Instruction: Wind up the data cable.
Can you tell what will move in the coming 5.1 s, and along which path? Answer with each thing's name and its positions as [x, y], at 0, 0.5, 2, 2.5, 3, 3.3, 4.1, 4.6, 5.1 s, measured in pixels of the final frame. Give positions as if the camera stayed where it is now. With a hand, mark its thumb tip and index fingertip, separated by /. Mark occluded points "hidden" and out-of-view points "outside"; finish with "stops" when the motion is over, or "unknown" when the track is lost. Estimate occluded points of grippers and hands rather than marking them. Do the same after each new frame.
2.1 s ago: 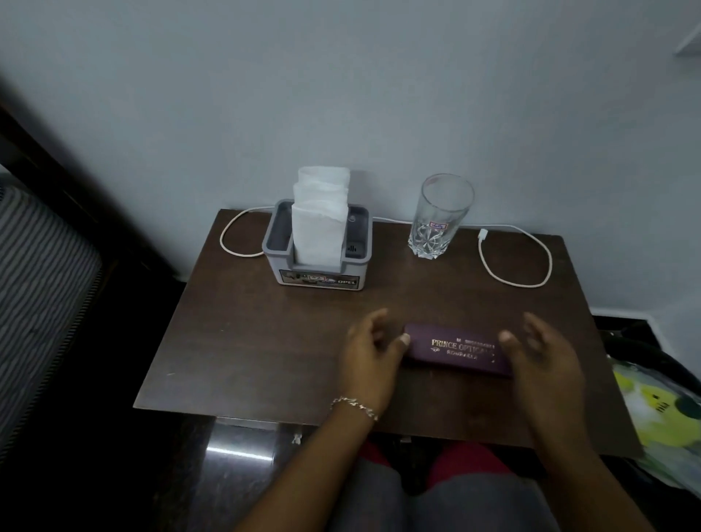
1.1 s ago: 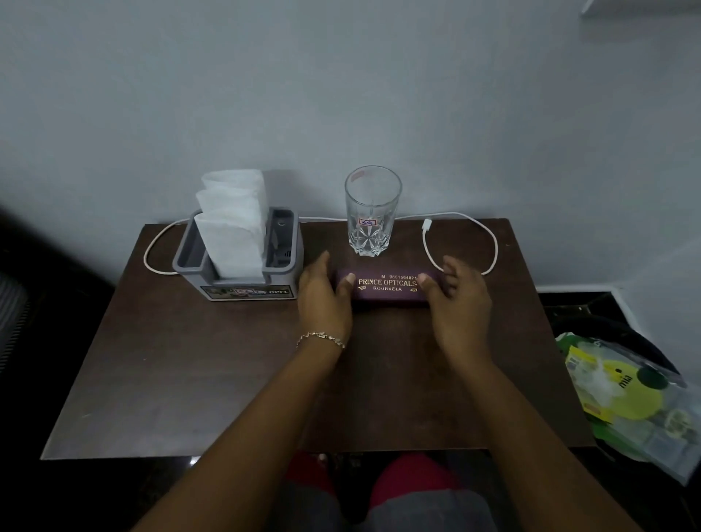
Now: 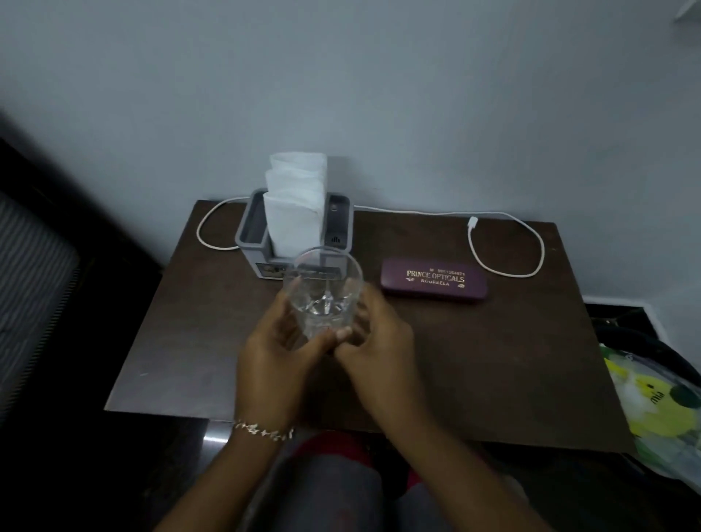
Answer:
clear drinking glass: [324, 292] [268, 300] [264, 310] stops
white data cable: [449, 214] [449, 214] [542, 151] [570, 153] [613, 157] [653, 160] [431, 361] [422, 356] [401, 355]
grey tissue holder with tissues: [297, 227] [297, 227] [297, 227] [297, 227] [297, 227] [297, 227] [297, 227] [297, 227] [305, 240]
left hand: [345, 338]/[318, 276] [298, 340]/[267, 283] [487, 213]/[482, 165] unknown
right hand: [332, 339]/[331, 282] [286, 340]/[290, 287] [601, 200]/[598, 200] unknown

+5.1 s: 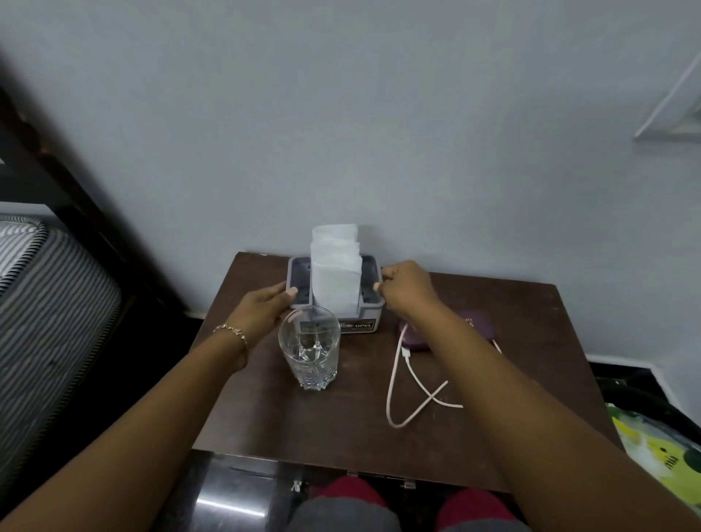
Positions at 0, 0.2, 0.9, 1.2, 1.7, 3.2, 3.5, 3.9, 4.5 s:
purple glasses case: [466, 327] [466, 327] [466, 327] [466, 327] [466, 327] [466, 327] [466, 327] [466, 327] [471, 349]
white data cable: [416, 389] [416, 389] [416, 389] [416, 389] [470, 387] [487, 407] [426, 371] [426, 386] [413, 363]
grey tissue holder with tissues: [335, 289] [326, 279] stops
left hand: [296, 288]/[302, 283] [285, 273]/[290, 268] [339, 408]/[298, 340] [339, 373]/[307, 334] [347, 422]/[341, 404] [350, 424]/[370, 416] [330, 426]/[348, 417] [339, 424]/[358, 414] [343, 403]/[361, 396]
right hand: [375, 286]/[379, 298] [368, 281]/[378, 287] [470, 346]/[470, 325] [515, 430]/[515, 407] [558, 421]/[569, 423] [678, 377]/[691, 379] [587, 396]/[593, 397] [532, 422]/[538, 413] [466, 372]/[508, 350]

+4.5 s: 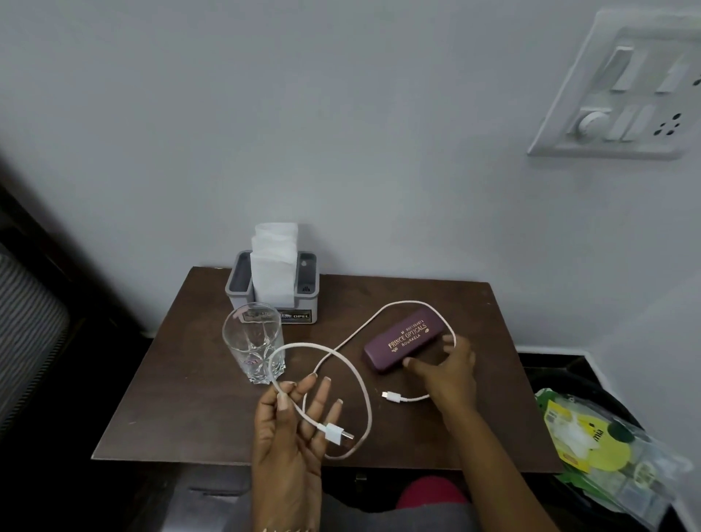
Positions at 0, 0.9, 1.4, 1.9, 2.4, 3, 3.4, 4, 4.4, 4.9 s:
white data cable: [340, 349] [340, 343] [374, 412] [365, 399] [350, 402] [406, 370] [400, 372] [398, 388] [401, 386] [375, 371]
left hand: [279, 390]/[294, 381] [273, 394]/[288, 386] [281, 398]/[291, 386] [311, 381]/[314, 376] [296, 375]/[302, 366] [340, 390]/[325, 372] [342, 395]/[324, 387] [351, 411]/[329, 396] [352, 392]/[354, 371] [336, 369]/[342, 351]
right hand: [403, 361]/[440, 339] [460, 287]/[432, 282] [524, 383]/[499, 383] [466, 348]/[497, 351] [333, 506]/[332, 463] [407, 417]/[403, 409] [379, 428]/[382, 415] [407, 433]/[406, 412] [383, 432]/[395, 413] [390, 369]/[383, 366]

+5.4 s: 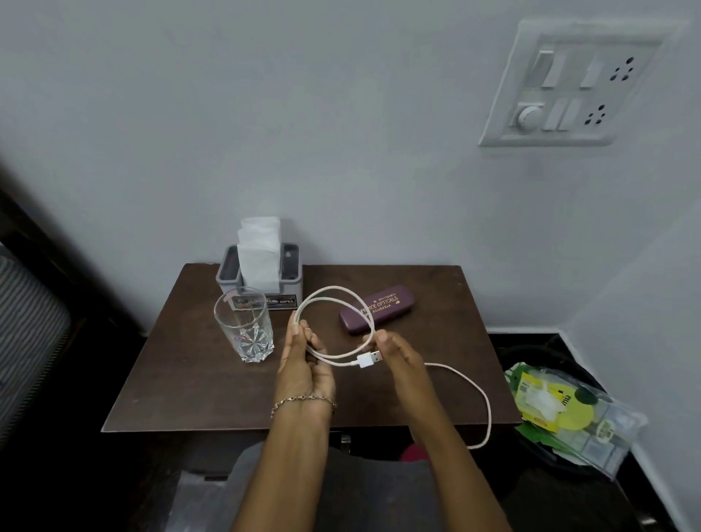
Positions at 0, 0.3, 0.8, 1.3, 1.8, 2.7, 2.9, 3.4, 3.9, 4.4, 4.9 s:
white data cable: [336, 327] [335, 327] [336, 332] [344, 338] [340, 338] [399, 339] [395, 347] [379, 327] [371, 345] [353, 336] [351, 347]
left hand: [301, 327]/[298, 313] [301, 332]/[300, 319] [307, 343]/[302, 331] [319, 358]/[319, 350] [321, 357]/[318, 348] [364, 325]/[383, 318] [372, 325]/[389, 334] [372, 317]/[368, 350] [353, 308]/[343, 348] [313, 313]/[321, 338] [312, 312]/[320, 338]
right hand: [376, 332]/[358, 346] [358, 359]/[360, 331] [348, 344]/[339, 338] [372, 333]/[359, 338] [369, 338]/[358, 340] [428, 346]/[418, 347] [425, 348]/[417, 353] [368, 357]/[430, 298] [373, 354]/[374, 347] [389, 339]/[383, 324] [378, 343]/[364, 327]

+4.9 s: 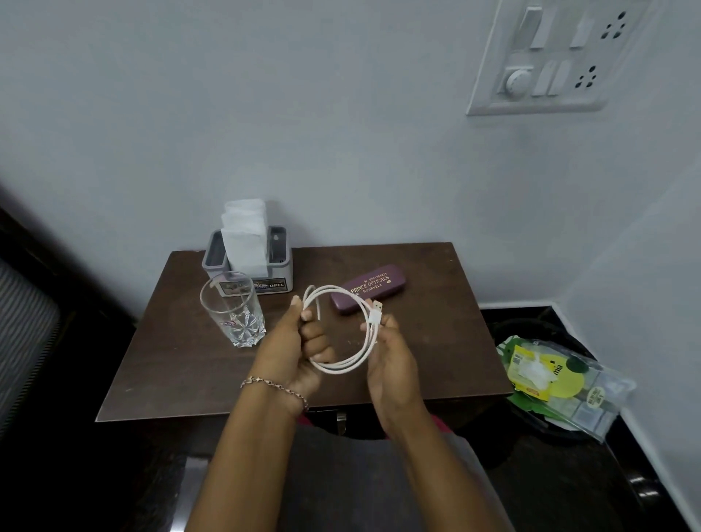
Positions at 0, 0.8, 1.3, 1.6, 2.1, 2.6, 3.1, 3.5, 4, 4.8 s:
white data cable: [340, 327] [327, 334] [341, 321] [358, 312] [358, 306] [336, 319] [310, 321] [330, 335] [340, 355] [350, 342]
left hand: [299, 293]/[307, 319] [286, 296]/[304, 325] [304, 290]/[315, 318] [316, 287]/[337, 305] [331, 315]/[344, 312] [301, 316]/[307, 323] [272, 321]/[278, 324] [293, 310]/[304, 317] [305, 307]/[320, 321] [324, 302]/[326, 311]
right hand: [367, 322]/[353, 306] [360, 331]/[355, 324] [362, 315]/[344, 323] [390, 305]/[376, 318] [395, 303]/[379, 310] [374, 313]/[348, 321] [385, 325]/[361, 335] [347, 328]/[347, 325] [343, 330]/[341, 311] [365, 320]/[352, 311]

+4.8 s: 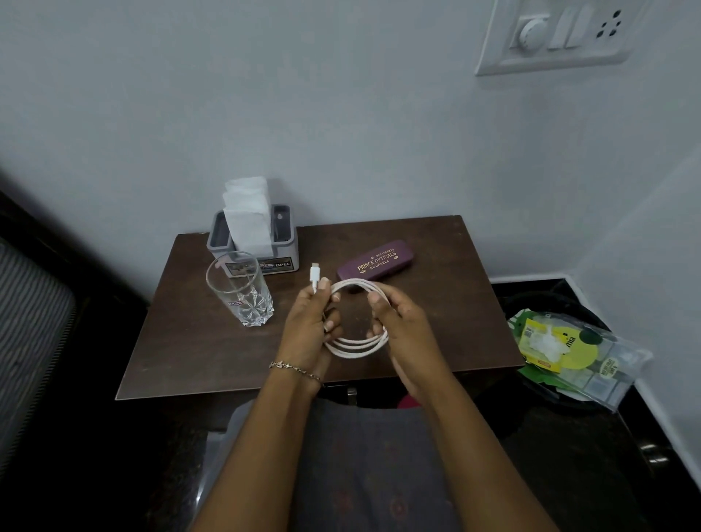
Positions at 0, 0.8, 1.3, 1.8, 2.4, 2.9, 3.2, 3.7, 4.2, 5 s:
white data cable: [356, 318] [371, 313] [373, 316] [365, 315] [359, 317] [364, 298] [342, 283] [364, 287] [339, 283] [358, 293]
left hand: [329, 279]/[331, 288] [331, 287]/[333, 289] [380, 312]/[379, 312] [361, 300]/[356, 314] [322, 298]/[337, 305] [337, 290]/[344, 296] [314, 282]/[322, 280] [329, 284]/[343, 277] [319, 294]/[327, 286] [329, 292]/[342, 286]
right hand: [370, 295]/[358, 287] [401, 289]/[398, 291] [396, 280]/[390, 281] [391, 277]/[383, 279] [384, 290]/[382, 295] [398, 288]/[387, 287] [385, 291]/[384, 283] [392, 289]/[382, 285] [384, 293]/[392, 286] [392, 293]/[390, 287]

